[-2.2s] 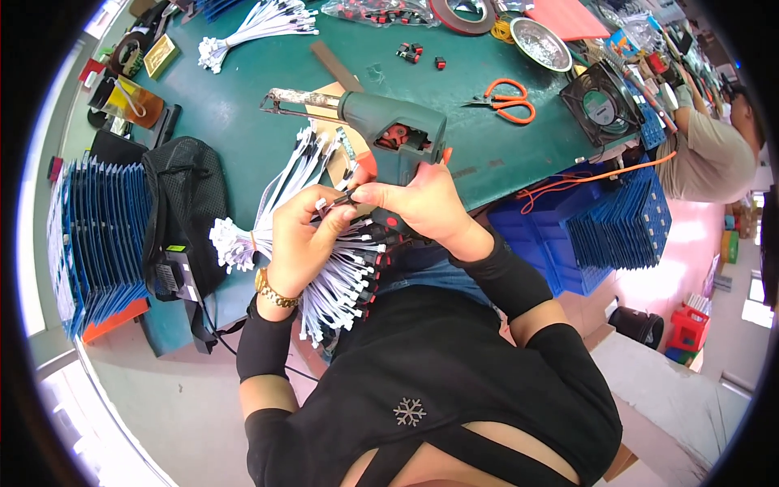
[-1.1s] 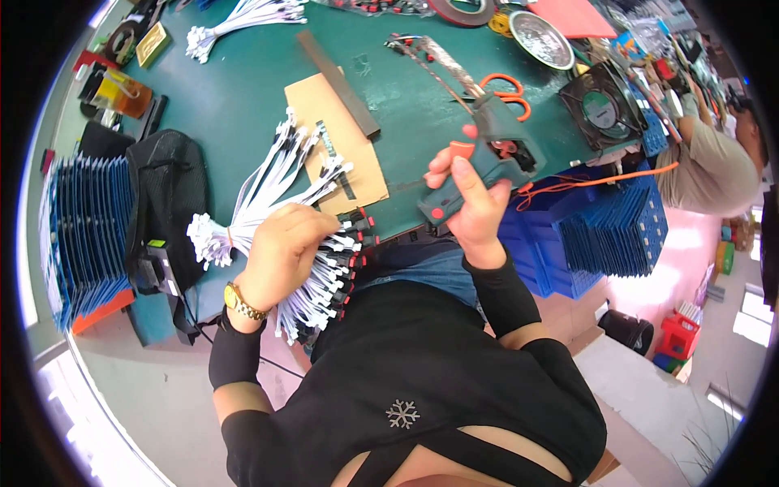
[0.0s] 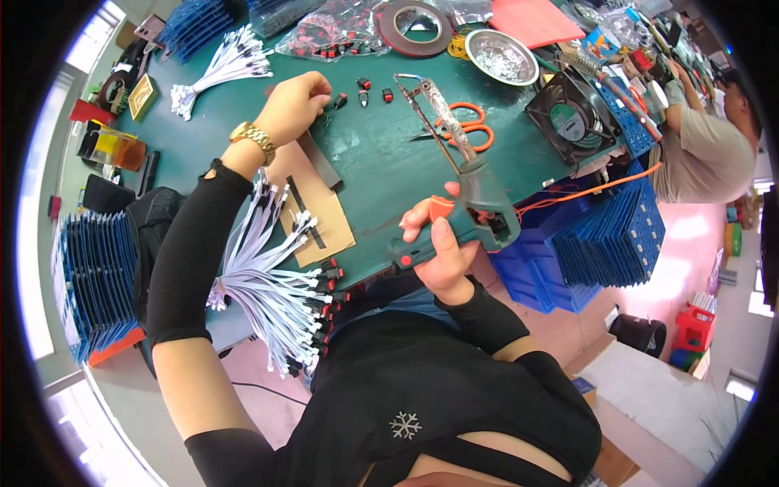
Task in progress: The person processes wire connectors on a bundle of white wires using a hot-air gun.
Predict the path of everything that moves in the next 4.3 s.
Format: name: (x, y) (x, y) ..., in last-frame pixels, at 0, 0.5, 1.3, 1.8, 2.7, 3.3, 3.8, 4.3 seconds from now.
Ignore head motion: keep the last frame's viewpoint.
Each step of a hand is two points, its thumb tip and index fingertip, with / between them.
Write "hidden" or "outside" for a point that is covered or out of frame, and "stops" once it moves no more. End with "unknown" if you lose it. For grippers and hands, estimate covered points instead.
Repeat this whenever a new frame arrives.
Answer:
green soldering gun: (480, 195) (480, 189) (478, 191) (475, 191) (469, 185) (471, 185) (470, 185) (289, 195)
bundle of white wires: (262, 282) (262, 282) (262, 282) (262, 282) (256, 291) (251, 295) (245, 301) (236, 307)
black and red push-button switch: (340, 100) (314, 154) (300, 221) (311, 223) stops
left hand: (325, 96)/(325, 93) (318, 160)/(323, 144) (295, 230)/(296, 218) (305, 237)/(305, 229) (291, 227)/(282, 221) (295, 207)/(283, 210) (277, 243)/(273, 232) (268, 259)/(261, 248)
right hand: (436, 223)/(452, 179) (436, 218)/(451, 174) (436, 224)/(445, 179) (433, 229)/(443, 181) (424, 225)/(440, 176) (419, 221)/(440, 173) (417, 223)/(439, 175) (290, 242)/(282, 222)

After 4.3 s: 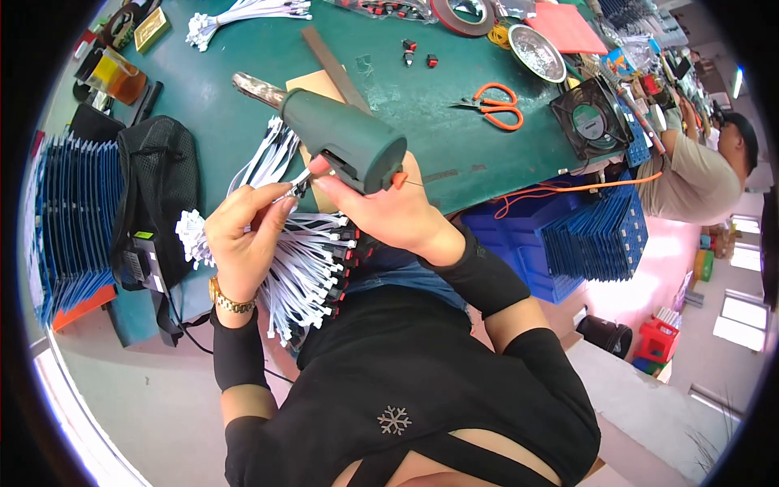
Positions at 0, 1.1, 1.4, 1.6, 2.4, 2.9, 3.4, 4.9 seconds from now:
green soldering gun: (335, 131) (347, 132) (357, 140) (362, 134) (353, 134) (450, 151) (469, 232) (472, 246)
bundle of white wires: (278, 241) (254, 246) (256, 245) (258, 246) (264, 248) (268, 240) (266, 234) (268, 241)
left hand: (289, 202)/(285, 188) (277, 187)/(273, 178) (276, 162)/(272, 158) (295, 168)/(290, 161) (321, 191)/(314, 186) (314, 182)/(308, 178) stops
right hand: (323, 184)/(320, 159) (329, 179)/(326, 148) (336, 185)/(360, 101) (335, 185)/(371, 98) (337, 174)/(385, 87) (408, 193)/(414, 159) (430, 252)/(433, 233) (440, 254)/(440, 238)

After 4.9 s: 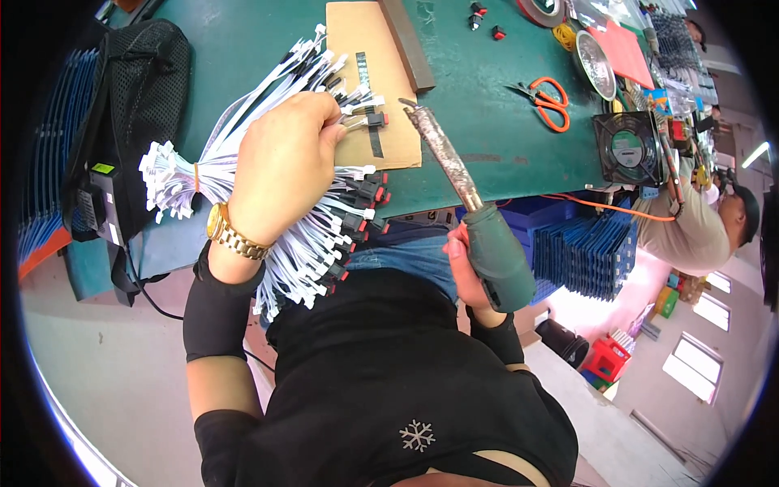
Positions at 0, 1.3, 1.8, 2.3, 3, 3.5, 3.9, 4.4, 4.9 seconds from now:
green soldering gun: (491, 240) (523, 223) (522, 224) (526, 213) (456, 86) (464, 83) (536, 171) (476, 259) (465, 254)
black and red push-button switch: (376, 119) (376, 118) (375, 124) (388, 122) (366, 137) (373, 135) (380, 125) stops
left hand: (333, 126)/(325, 122) (349, 120)/(344, 112) (349, 129)/(342, 122) (349, 147)/(346, 147) (345, 144)/(354, 134) (352, 127)/(346, 118) stops
right hand: (453, 241)/(458, 224) (474, 235)/(490, 210) (474, 237)/(490, 213) (477, 226)/(490, 201) (419, 116)/(408, 92) (426, 119)/(413, 93) (480, 201)/(477, 155) (450, 268)/(447, 258) (440, 263)/(438, 252)

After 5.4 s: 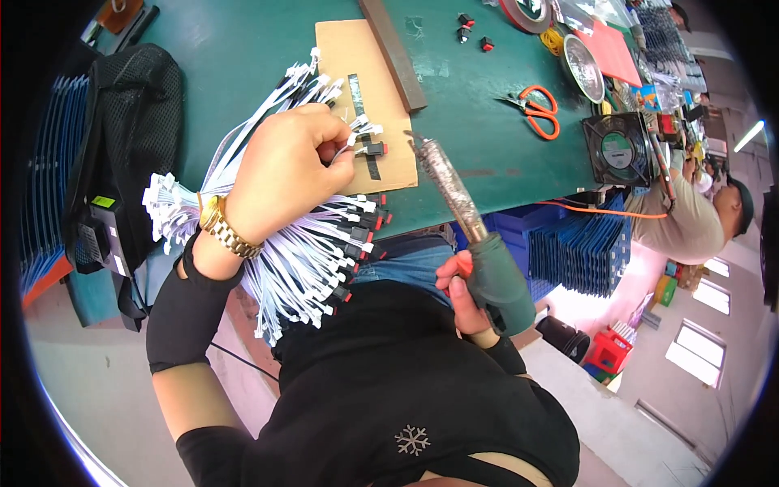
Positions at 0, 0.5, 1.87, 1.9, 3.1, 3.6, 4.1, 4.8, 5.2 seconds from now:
green soldering gun: (494, 265) (499, 251) (439, 60) (441, 60) (430, 55) (429, 54) (439, 59) (431, 68) (435, 76)
black and red push-button switch: (376, 149) (374, 147) (362, 141) (363, 140) (355, 140) (365, 163) (363, 147) (362, 161) (366, 165)
left hand: (343, 153)/(338, 145) (338, 152)/(333, 145) (335, 148)/(331, 149) (337, 149)/(332, 149) (340, 151)/(326, 143) (356, 176)/(332, 159) (336, 162)/(330, 155) (343, 172)/(337, 155) (348, 179)/(343, 163)
right hand: (447, 277)/(448, 258) (454, 266)/(464, 235) (372, 133)/(393, 82) (372, 133)/(394, 83) (368, 136)/(383, 79) (368, 156)/(376, 83) (376, 142)/(386, 89) (370, 167)/(379, 93) (372, 167)/(386, 86)

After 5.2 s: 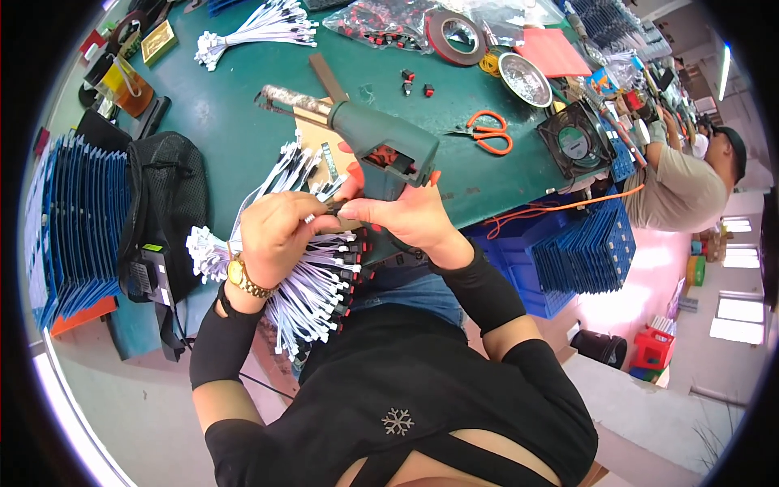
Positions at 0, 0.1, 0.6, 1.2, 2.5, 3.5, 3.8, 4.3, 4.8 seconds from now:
green soldering gun: (375, 134) (378, 131) (396, 137) (403, 135) (394, 130) (497, 159) (521, 181) (522, 189) (521, 180)
black and red push-button switch: (336, 208) (333, 204) (344, 208) (344, 198) (336, 198) (348, 240) (354, 234) (364, 224) (376, 211)
black and red push-button switch: (407, 88) (407, 88) (407, 88) (407, 88) (407, 88) (407, 88) (407, 88) (404, 82) (389, 172)
left hand: (332, 222)/(322, 210) (333, 221)/(320, 210) (317, 213)/(322, 209) (324, 210)/(318, 207) (313, 204)/(310, 200) (329, 250)/(331, 246) (327, 200)/(333, 190) (403, 87)/(403, 79) (378, 173)/(387, 163)
right hand: (345, 210)/(344, 150) (342, 207)/(345, 146) (354, 209)/(358, 150) (354, 207)/(360, 146) (343, 210)/(345, 163) (443, 196)/(449, 151) (485, 188)/(485, 168) (484, 197)/(487, 175) (485, 199)/(486, 172)

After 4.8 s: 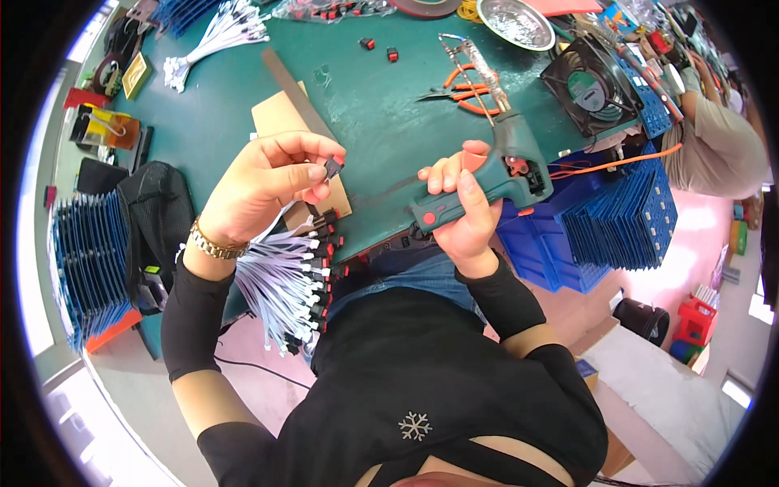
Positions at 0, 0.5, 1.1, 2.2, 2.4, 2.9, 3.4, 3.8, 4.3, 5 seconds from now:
green soldering gun: (511, 146) (514, 148) (513, 148) (508, 150) (508, 150) (506, 148) (506, 149) (505, 149) (504, 148) (504, 161)
black and red push-button switch: (332, 166) (313, 185) (311, 189) (308, 185) (309, 181) (304, 184) stops
left hand: (320, 169)/(337, 153) (306, 192)/(317, 176) (302, 196)/(319, 181) (303, 197)/(306, 182) (304, 186)/(306, 175) (299, 190)/(301, 177) (283, 185)/(284, 174) (288, 187)/(290, 169) (285, 204)/(283, 190) (287, 204)/(285, 194)
right hand: (464, 175)/(467, 141) (469, 181)/(471, 143) (467, 185)/(471, 144) (448, 194)/(461, 146) stops

